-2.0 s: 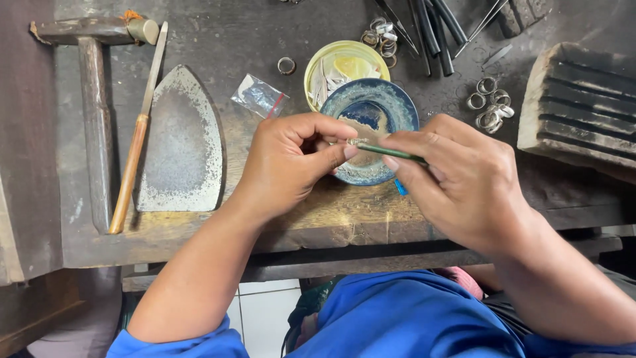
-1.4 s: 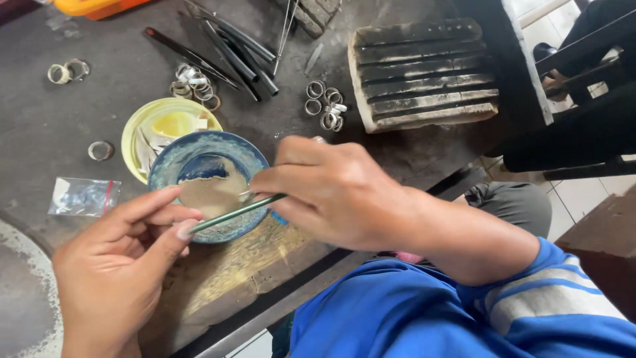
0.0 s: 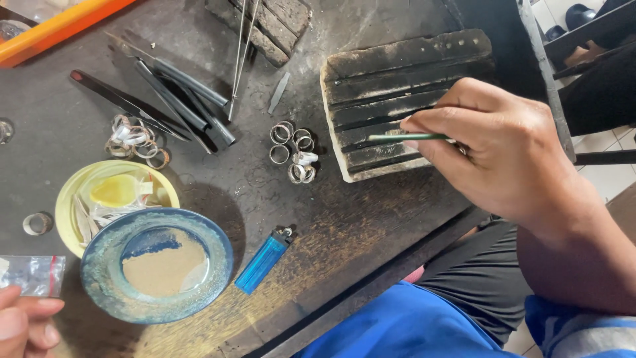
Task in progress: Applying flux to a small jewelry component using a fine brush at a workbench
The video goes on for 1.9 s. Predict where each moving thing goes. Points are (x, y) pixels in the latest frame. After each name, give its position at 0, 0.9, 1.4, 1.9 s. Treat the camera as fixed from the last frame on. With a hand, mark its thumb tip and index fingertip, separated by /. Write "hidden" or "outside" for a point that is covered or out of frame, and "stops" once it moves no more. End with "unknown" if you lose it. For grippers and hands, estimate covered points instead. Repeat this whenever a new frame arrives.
fine green-handled brush: (437, 136) (390, 131) (428, 119) (354, 262)
patterned silver ring: (397, 134) (365, 126) (366, 121) (366, 121)
right hand: (410, 137)/(406, 124) (390, 128)/(373, 116) (405, 123)/(412, 109) (361, 257)/(338, 239)

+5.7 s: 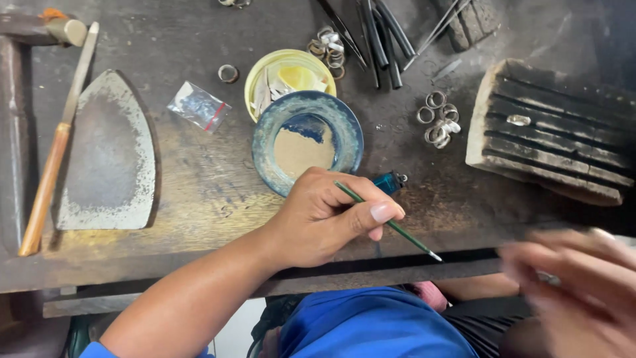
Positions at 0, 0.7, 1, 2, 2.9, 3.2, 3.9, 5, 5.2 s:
fine green-handled brush: (388, 221) (589, 208) (547, 219) (524, 236) (501, 236) (481, 178) (415, 102) (453, 113) (445, 114)
patterned silver ring: (425, 115) (425, 115) (425, 115) (424, 121) (310, 133) (291, 146) (308, 162) (302, 157) (301, 153)
left hand: (391, 209)/(401, 217) (291, 143)/(324, 143) (292, 129)/(317, 133) (430, 120)/(400, 124) (309, 124)/(313, 126) (285, 134)/(289, 138) (300, 147)/(305, 142) (296, 142)/(305, 133) (295, 139)/(303, 131)
right hand: (484, 259)/(481, 234) (535, 221)/(550, 204) (526, 216)/(551, 199) (526, 255)/(523, 236) (487, 239)/(484, 225) (512, 190)/(472, 175) (371, 125)/(375, 132) (392, 126)/(397, 134) (389, 128)/(393, 133)

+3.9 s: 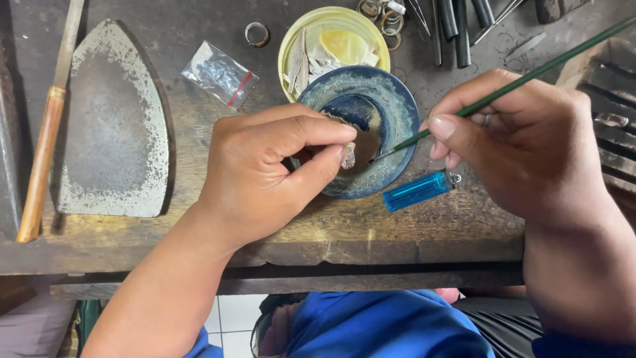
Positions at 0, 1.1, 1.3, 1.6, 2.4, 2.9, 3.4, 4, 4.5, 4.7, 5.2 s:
fine green-handled brush: (502, 92) (574, 116) (560, 116) (566, 115) (517, 109) (557, 179) (550, 99) (545, 93) stops
patterned silver ring: (348, 155) (351, 148) (350, 142) (342, 139) (347, 119) (348, 125) (345, 118) (351, 119) (354, 122) (354, 123) (357, 136)
left hand: (343, 139)/(352, 134) (338, 132)/(353, 123) (337, 128)/(350, 119) (330, 132)/(331, 120) (339, 121)/(334, 119) (336, 132)/(337, 119) (344, 129)/(337, 131) (346, 129)/(343, 125) (348, 130)/(344, 124) (348, 132)/(343, 125) (352, 141)/(349, 138)
right hand: (434, 115)/(438, 125) (483, 128)/(482, 136) (478, 129)/(476, 134) (489, 124)/(487, 127) (446, 126)/(446, 135) (498, 184)/(499, 179) (506, 79)/(506, 88) (478, 85)/(483, 98) (477, 85)/(479, 100) (479, 86)/(481, 100) (479, 82)/(487, 98)

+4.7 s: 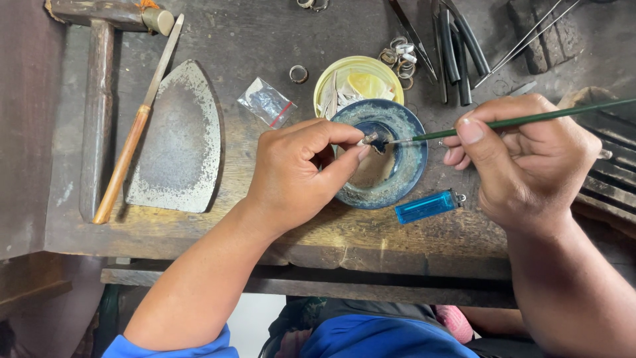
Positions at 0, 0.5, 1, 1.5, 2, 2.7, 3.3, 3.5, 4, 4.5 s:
fine green-handled brush: (517, 121) (518, 120) (523, 119) (523, 121) (521, 120) (516, 121) (515, 122) (500, 121) (572, 141) (493, 110)
patterned silver ring: (369, 139) (371, 150) (364, 145) (363, 146) (363, 154) (364, 157) (366, 158) (357, 147) (357, 138) (346, 122)
left hand: (364, 147)/(360, 141) (367, 154)/(365, 152) (356, 147)/(355, 152) (356, 145)/(358, 149) (359, 151)/(368, 139) (359, 148)/(371, 142) (360, 149)/(368, 145) (350, 139)/(356, 138) (350, 133)/(352, 132) (339, 121)/(337, 119)
right hand: (465, 115)/(468, 126) (466, 113)/(472, 124) (465, 115)/(471, 124) (464, 114)/(468, 125) (465, 113)/(468, 123) (464, 115)/(470, 124) (461, 117)/(466, 127) (443, 126)/(451, 135) (569, 149)/(538, 151) (454, 114)/(454, 118)

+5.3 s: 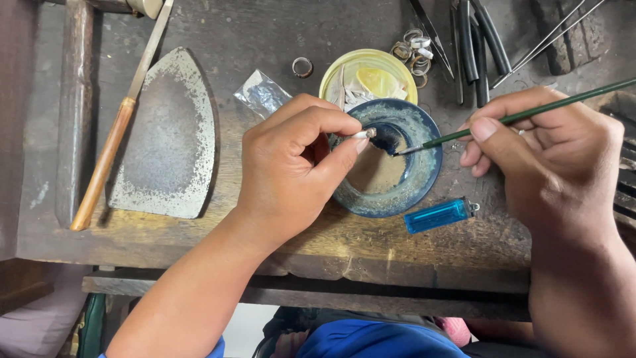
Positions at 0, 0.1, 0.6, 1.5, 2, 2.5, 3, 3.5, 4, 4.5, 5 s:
fine green-handled brush: (519, 116) (518, 117) (549, 114) (539, 176) (540, 176) (538, 186) (535, 186) (535, 185) (536, 193) (537, 194) (539, 133)
patterned silver ring: (366, 133) (367, 136) (373, 143) (379, 152) (382, 152) (382, 154) (381, 153) (381, 153) (382, 154) (382, 154) (373, 142)
left hand: (361, 136)/(359, 133) (363, 138)/(360, 137) (369, 144)/(367, 145) (367, 149)/(376, 147) (370, 150)/(376, 148) (371, 152)/(374, 148) (370, 151)/(374, 149) (370, 152)/(375, 150) (373, 151)/(377, 149) (372, 151)/(379, 149) (366, 141)/(368, 140)
right hand: (474, 120)/(475, 123) (482, 118)/(483, 118) (504, 119)/(502, 116) (490, 172)/(496, 155) (497, 172)/(498, 160) (490, 177)/(498, 164) (491, 174)/(496, 164) (496, 174)/(497, 164) (492, 180)/(489, 170) (494, 182)/(494, 172) (478, 134)/(475, 140)

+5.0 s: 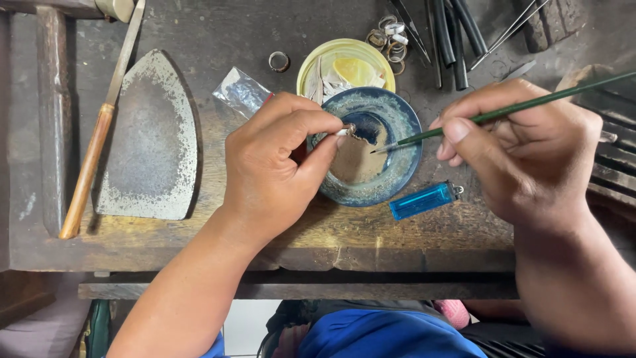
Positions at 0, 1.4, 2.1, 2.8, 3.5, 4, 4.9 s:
fine green-handled brush: (507, 110) (548, 85) (552, 151) (499, 96) (487, 100) stops
patterned silver ring: (346, 130) (341, 127) (342, 130) (338, 132) stops
left hand: (340, 130)/(340, 129) (334, 125)/(334, 124) (329, 132)/(332, 128) (331, 131)/(332, 128) (324, 125)/(325, 123) (328, 127)/(329, 124) (331, 128)/(331, 126)
right hand: (448, 115)/(446, 122) (467, 107)/(463, 110) (594, 150)/(563, 144) (439, 109)/(442, 113) (434, 104)/(436, 107) (435, 106)/(435, 113) (435, 106)/(438, 113)

